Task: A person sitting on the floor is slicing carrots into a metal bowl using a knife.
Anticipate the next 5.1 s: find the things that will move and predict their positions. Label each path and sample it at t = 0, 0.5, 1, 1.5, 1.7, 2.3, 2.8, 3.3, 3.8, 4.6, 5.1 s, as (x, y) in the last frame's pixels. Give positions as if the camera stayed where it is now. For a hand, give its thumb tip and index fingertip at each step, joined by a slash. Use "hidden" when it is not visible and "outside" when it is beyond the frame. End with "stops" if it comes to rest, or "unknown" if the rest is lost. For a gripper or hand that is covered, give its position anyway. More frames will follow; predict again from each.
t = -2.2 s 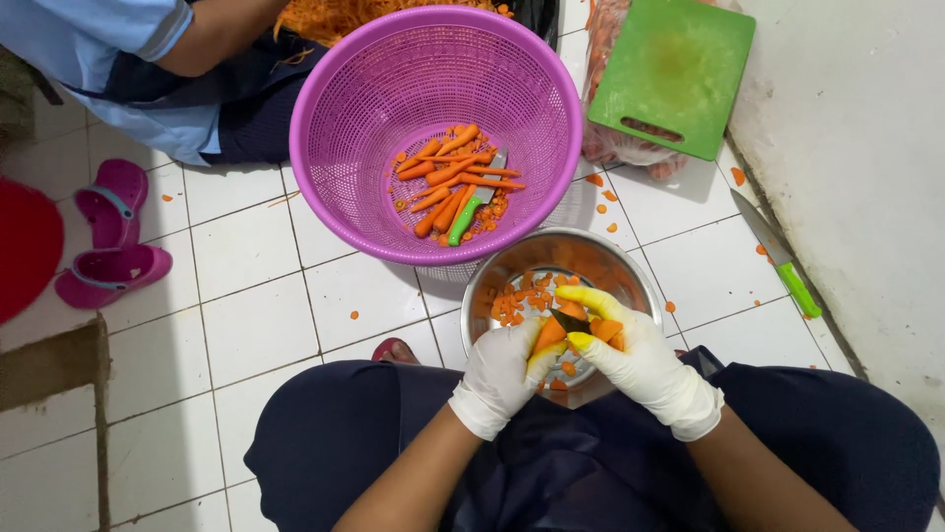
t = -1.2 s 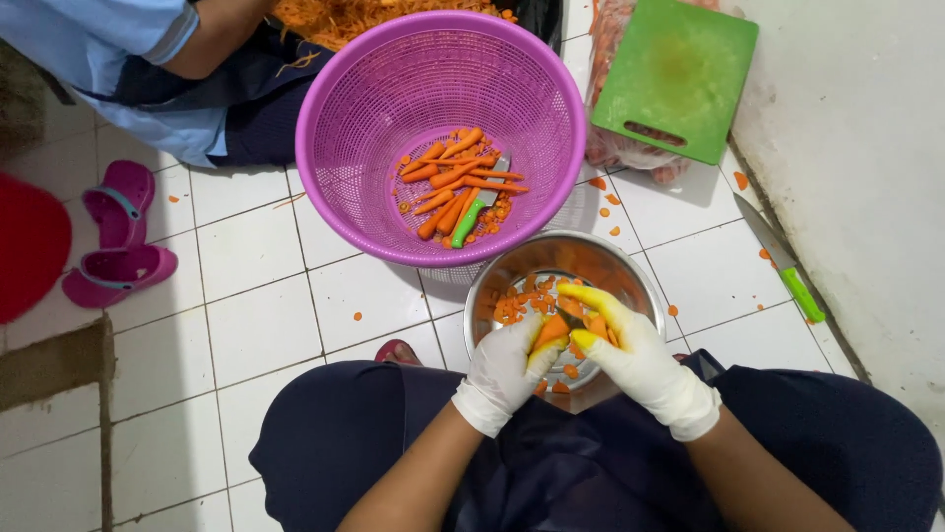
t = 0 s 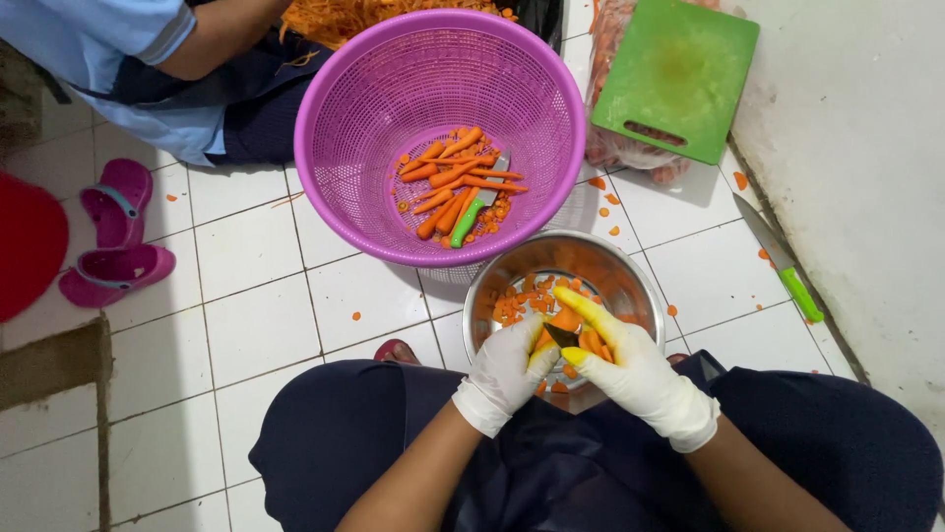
dark-bladed knife with wooden handle: (564, 338) (564, 323) (561, 310) (563, 327) (560, 314) (560, 332) (558, 316) (551, 295) (570, 345) (572, 350) (568, 335)
thick peeled carrot: (552, 332) (551, 338) (558, 347) (553, 341) (556, 344) (549, 329) (556, 346) (523, 301) (503, 311) stops
left hand: (558, 355)/(549, 325) (565, 357)/(556, 338) (569, 365)/(558, 345) (563, 357)/(557, 343) (565, 362)/(551, 352) (553, 348)/(551, 323) (564, 362)/(546, 355) (553, 313)/(538, 294) (530, 303)/(522, 306) (532, 307)/(512, 299) (541, 312)/(521, 302)
right hand: (561, 361)/(562, 310) (558, 346)/(557, 304) (557, 325)/(566, 311) (557, 349)/(558, 303) (552, 338)/(563, 316) (554, 358)/(558, 302) (554, 336)/(563, 317) (564, 317)/(566, 290) (574, 313)/(569, 289) (581, 326)/(578, 300) (561, 346)/(556, 301)

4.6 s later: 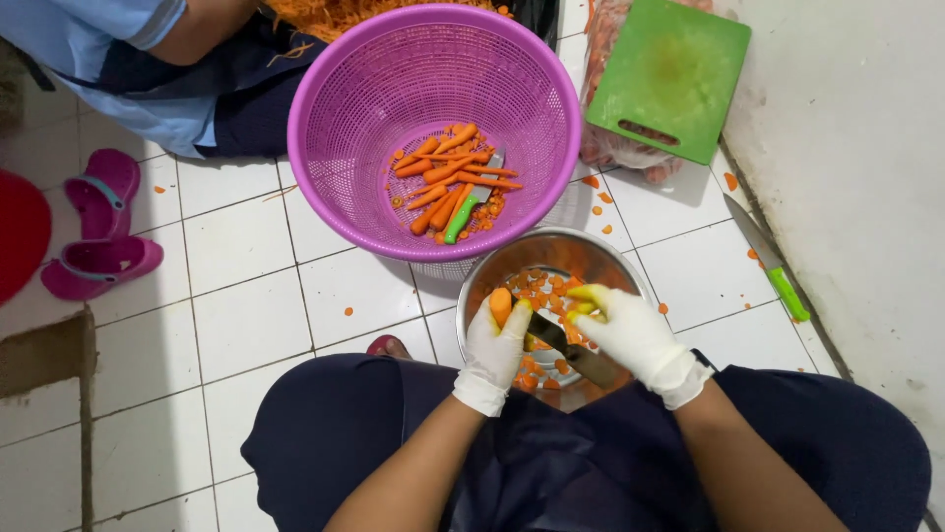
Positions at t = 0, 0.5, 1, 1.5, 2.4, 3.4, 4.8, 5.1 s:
dark-bladed knife with wooden handle: (569, 347) (564, 332) (621, 302) (572, 331) (565, 328) (559, 322) (555, 319) (555, 316)
thick peeled carrot: (501, 307) (506, 309) (552, 323) (558, 325) (554, 321) (551, 317) (551, 313) (556, 322)
left hand: (529, 304)/(508, 296) (538, 308)/(518, 299) (558, 345)/(548, 319) (560, 346)/(551, 340) (555, 346)/(546, 345) (550, 341)/(547, 329) stops
right hand: (577, 323)/(575, 297) (558, 343)/(553, 298) (620, 289)/(597, 276) (555, 351)/(562, 285) (555, 353)/(558, 295) (550, 346)/(554, 290) (551, 341)/(551, 292) (562, 337)/(560, 308)

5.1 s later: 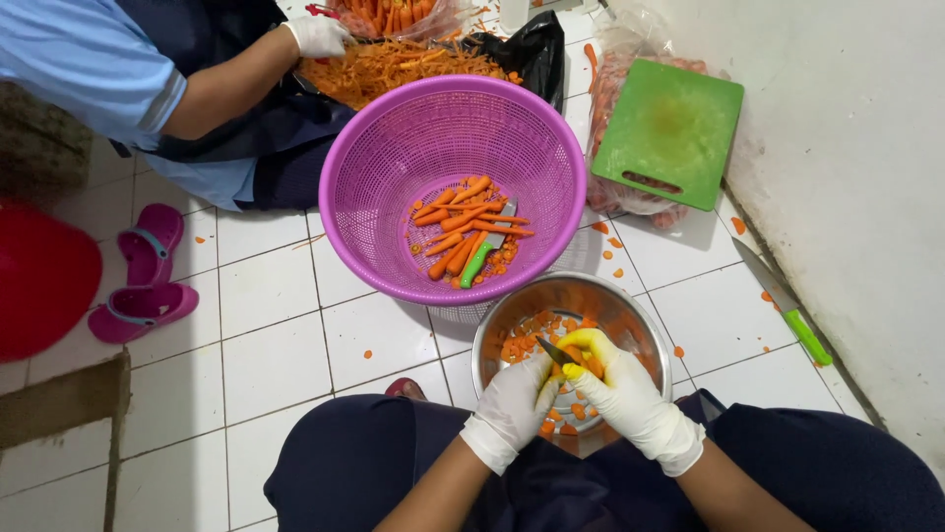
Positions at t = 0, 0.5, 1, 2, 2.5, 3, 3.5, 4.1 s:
thick peeled carrot: (561, 362) (553, 353) (549, 354) (549, 356) (544, 352) (545, 349) (542, 350) hidden
left hand: (551, 386)/(557, 364) (549, 375)/(555, 353) (552, 375)/(548, 366) (565, 373)/(560, 358) (562, 368)/(557, 353) (559, 365)/(556, 352) (558, 368)/(556, 353) (531, 353)/(528, 345)
right hand: (566, 376)/(564, 348) (566, 374)/(554, 335) (564, 359)/(558, 349) (576, 354)/(566, 349) (577, 346)/(566, 346) (575, 345)/(565, 347) (569, 350)/(558, 349) (582, 348)/(564, 338)

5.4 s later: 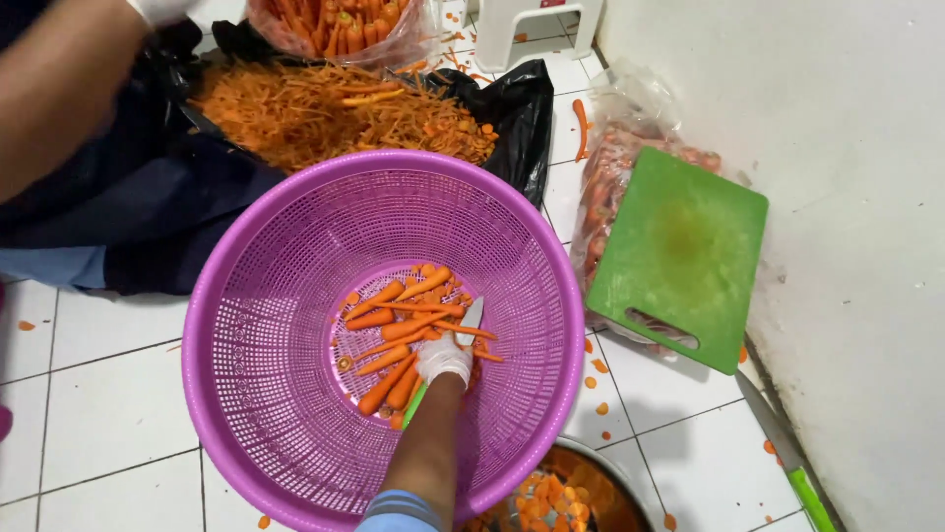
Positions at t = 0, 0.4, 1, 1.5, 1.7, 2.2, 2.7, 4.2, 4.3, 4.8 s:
long tapered carrot: hidden (450, 373) outside outside outside outside outside outside outside outside
left hand: (470, 348)/(458, 343) (473, 372)/(463, 361) outside outside outside outside outside outside outside outside

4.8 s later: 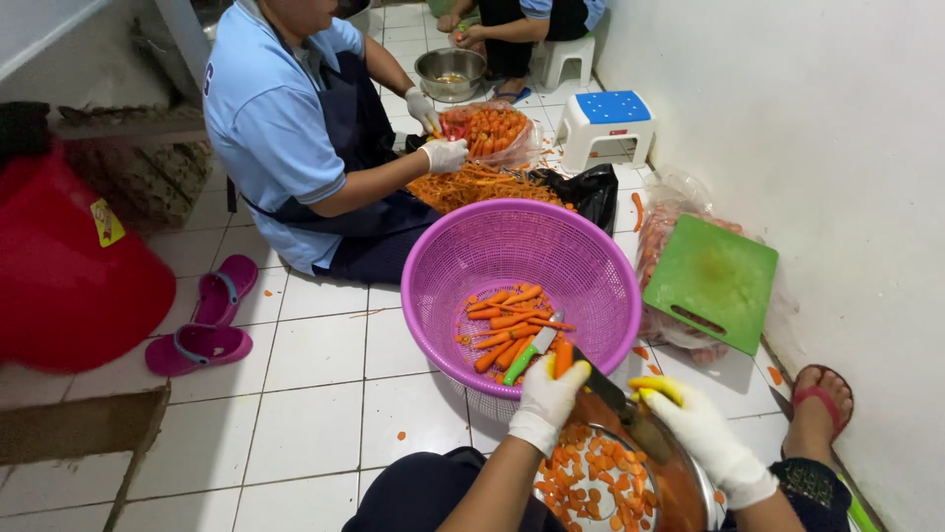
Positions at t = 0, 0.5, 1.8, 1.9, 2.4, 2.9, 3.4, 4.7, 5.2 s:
dark-bladed knife with wooden handle: (620, 405) (677, 444) (658, 516) (656, 511) (636, 490) (649, 496) (649, 501) (651, 504) (654, 508)
long tapered carrot: (561, 364) (600, 404) (621, 493) (621, 491) (611, 488) (613, 482) stops
left hand: (581, 368)/(577, 357) (602, 426)/(613, 397) (605, 515)/(598, 495) (605, 514)/(598, 493) (597, 509)/(586, 492) (599, 503)/(588, 485) (601, 507)/(591, 492) (601, 500)/(590, 483) (604, 499)/(592, 483)
right hand: (649, 397)/(633, 382) (673, 437)/(651, 417) (665, 493)/(648, 526) (663, 489)/(642, 515) (644, 474)/(620, 469) (653, 465)/(631, 489) (649, 471)/(630, 498) (657, 471)/(638, 511) (660, 475)/(636, 506)

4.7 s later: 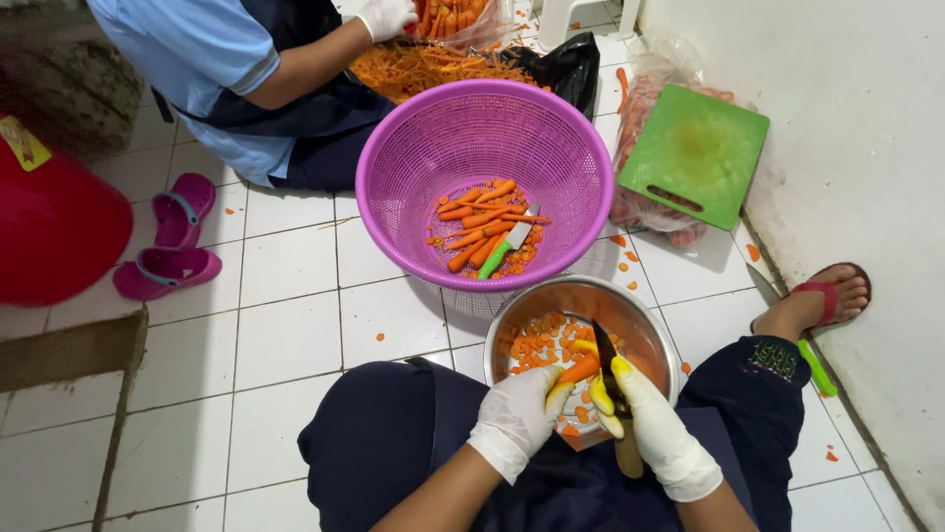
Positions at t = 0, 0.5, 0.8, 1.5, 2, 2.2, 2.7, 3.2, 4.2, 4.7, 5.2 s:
right hand: (622, 360)/(603, 397) (624, 362)/(600, 393) (618, 362)/(591, 375) (616, 363)/(591, 373) (612, 363)/(590, 377) (616, 369)/(592, 381) (613, 364)/(595, 375) (629, 358)/(612, 373) (631, 346)/(612, 381) (628, 346)/(611, 376) (623, 350)/(598, 367)

